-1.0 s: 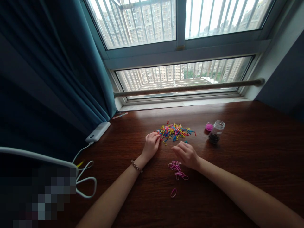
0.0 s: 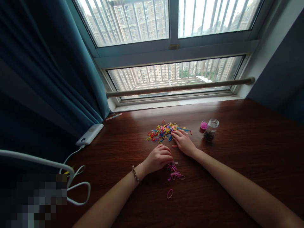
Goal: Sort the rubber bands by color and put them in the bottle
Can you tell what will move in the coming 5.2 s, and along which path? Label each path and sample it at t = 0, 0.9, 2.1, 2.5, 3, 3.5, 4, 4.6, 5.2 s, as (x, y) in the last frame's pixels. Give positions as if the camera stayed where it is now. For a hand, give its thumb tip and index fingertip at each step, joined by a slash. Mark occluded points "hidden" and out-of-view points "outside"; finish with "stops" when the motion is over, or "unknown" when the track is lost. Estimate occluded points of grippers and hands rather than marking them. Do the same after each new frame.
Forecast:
pink rubber band: hidden hidden (164, 143) (170, 159) hidden hidden hidden hidden hidden
left hand: (172, 161)/(174, 162) (156, 140)/(159, 139) (163, 146)/(164, 147) (171, 159)/(173, 159) (152, 136)/(152, 130) (152, 136)/(154, 134) (151, 132)/(152, 132) stops
right hand: (175, 138)/(170, 134) (168, 165)/(171, 166) (175, 138)/(171, 136) (176, 136)/(172, 135) (171, 143)/(165, 146) unknown

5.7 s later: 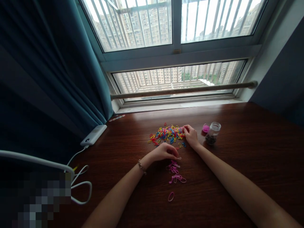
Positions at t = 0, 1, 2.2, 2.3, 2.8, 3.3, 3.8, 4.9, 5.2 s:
pink rubber band: (181, 130) (168, 167) hidden hidden hidden hidden hidden hidden hidden
pink rubber band: hidden hidden hidden hidden (161, 136) (176, 160) (179, 160) stops
left hand: (178, 159)/(178, 157) (160, 137)/(161, 137) (161, 138)/(162, 138) (160, 137)/(161, 137) (162, 138)/(163, 138) (176, 160)/(176, 159) (176, 158)/(176, 157) (156, 135)/(156, 135) (157, 137)/(156, 138)
right hand: (184, 127)/(182, 129) (171, 165)/(170, 163) (182, 133)/(177, 131) (182, 132)/(178, 131) (182, 134)/(176, 129) (182, 134)/(176, 131) (183, 130)/(180, 128) stops

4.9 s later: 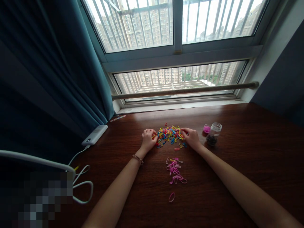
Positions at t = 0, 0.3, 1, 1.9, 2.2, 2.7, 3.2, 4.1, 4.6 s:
pink rubber band: hidden hidden (156, 133) (174, 153) stops
pink rubber band: hidden hidden hidden hidden hidden (176, 134) (170, 142) hidden hidden
left hand: (157, 136)/(157, 135) (158, 138)/(157, 138) (155, 133)/(155, 134) (173, 151)/(174, 152) (175, 154)/(174, 156) (168, 142)/(170, 135) (165, 137)/(164, 128) (162, 135)/(164, 132) (158, 135)/(159, 133)
right hand: (182, 132)/(179, 131) (184, 132)/(181, 130) (185, 131)/(181, 130) (181, 135)/(179, 132) (183, 133)/(180, 129) (178, 136)/(176, 133) (172, 143)/(170, 145) (185, 131)/(182, 130) (184, 132)/(180, 129)

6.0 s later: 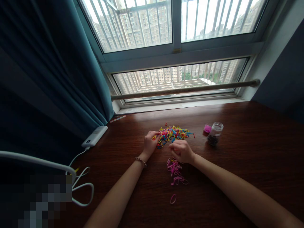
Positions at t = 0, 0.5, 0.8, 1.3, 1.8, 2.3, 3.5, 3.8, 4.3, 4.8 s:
pink rubber band: (160, 134) (178, 154) hidden hidden hidden hidden hidden hidden hidden hidden
pink rubber band: hidden hidden hidden hidden (160, 134) (160, 134) (176, 155) hidden hidden hidden
left hand: (160, 135)/(161, 135) (177, 156)/(178, 157) (166, 140)/(168, 139) (161, 137)/(163, 135) (159, 137)/(161, 135) (159, 135)/(159, 135) (175, 153)/(177, 156) (176, 158)/(179, 161) (176, 156)/(177, 159) (161, 137)/(161, 131)
right hand: (172, 150)/(170, 151) (180, 135)/(175, 131) (179, 136)/(173, 133) (182, 134)/(177, 132) (183, 132)/(181, 131) (182, 132)/(181, 130) (180, 136)/(174, 135) (180, 137)/(174, 135) (183, 133)/(179, 131) (168, 156)/(167, 156)

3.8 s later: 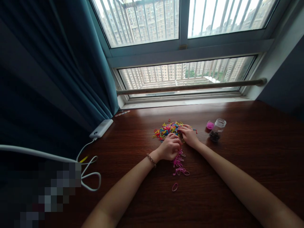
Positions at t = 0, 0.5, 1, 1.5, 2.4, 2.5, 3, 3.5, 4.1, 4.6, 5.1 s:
pink rubber band: hidden hidden hidden hidden (162, 129) (161, 129) (174, 152) hidden hidden hidden hidden
pink rubber band: hidden hidden hidden hidden (182, 125) (183, 125) (185, 124) (179, 151) hidden hidden hidden
pink rubber band: hidden hidden hidden hidden hidden hidden hidden hidden (169, 139) (174, 150) hidden
left hand: (178, 151)/(181, 153) (178, 149)/(178, 152) (164, 131)/(164, 126) (163, 132)/(166, 130) (161, 130)/(163, 130) (161, 130)/(163, 129) (173, 152)/(173, 151) (155, 154)/(155, 152) (169, 141)/(167, 141) (174, 148)/(172, 149) (161, 130)/(164, 128)
right hand: (182, 132)/(176, 130) (185, 129)/(182, 127) (171, 149)/(170, 149) (182, 130)/(179, 129) (184, 128)/(180, 126) (185, 127)/(181, 126) (186, 125)/(182, 125) (186, 148)/(181, 152) (180, 142)/(180, 143) (185, 129)/(181, 126) (182, 130)/(178, 127)

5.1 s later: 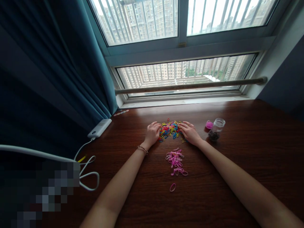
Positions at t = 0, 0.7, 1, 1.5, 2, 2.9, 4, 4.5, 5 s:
pink rubber band: hidden (178, 130) (176, 132) (176, 133) (176, 152) hidden hidden hidden hidden
pink rubber band: hidden hidden (159, 130) (161, 129) (159, 131) (179, 150) hidden hidden hidden
pink rubber band: hidden hidden hidden hidden hidden hidden (184, 125) (177, 142) hidden
pink rubber band: hidden hidden hidden hidden hidden hidden hidden (157, 129) (171, 137)
left hand: (159, 129)/(163, 128) (158, 130)/(160, 129) (160, 130)/(158, 130) (160, 130)/(160, 130) (161, 131)/(157, 133) (179, 148)/(175, 151) (162, 129)/(165, 126) (158, 128)/(159, 128) (170, 137)/(170, 137)
right hand: (181, 130)/(177, 126) (180, 130)/(179, 129) (177, 134)/(175, 134) (177, 135)/(175, 135) (179, 153)/(179, 154) (179, 131)/(176, 127) (186, 125)/(184, 125) (179, 143)/(177, 142) (185, 127)/(182, 124)

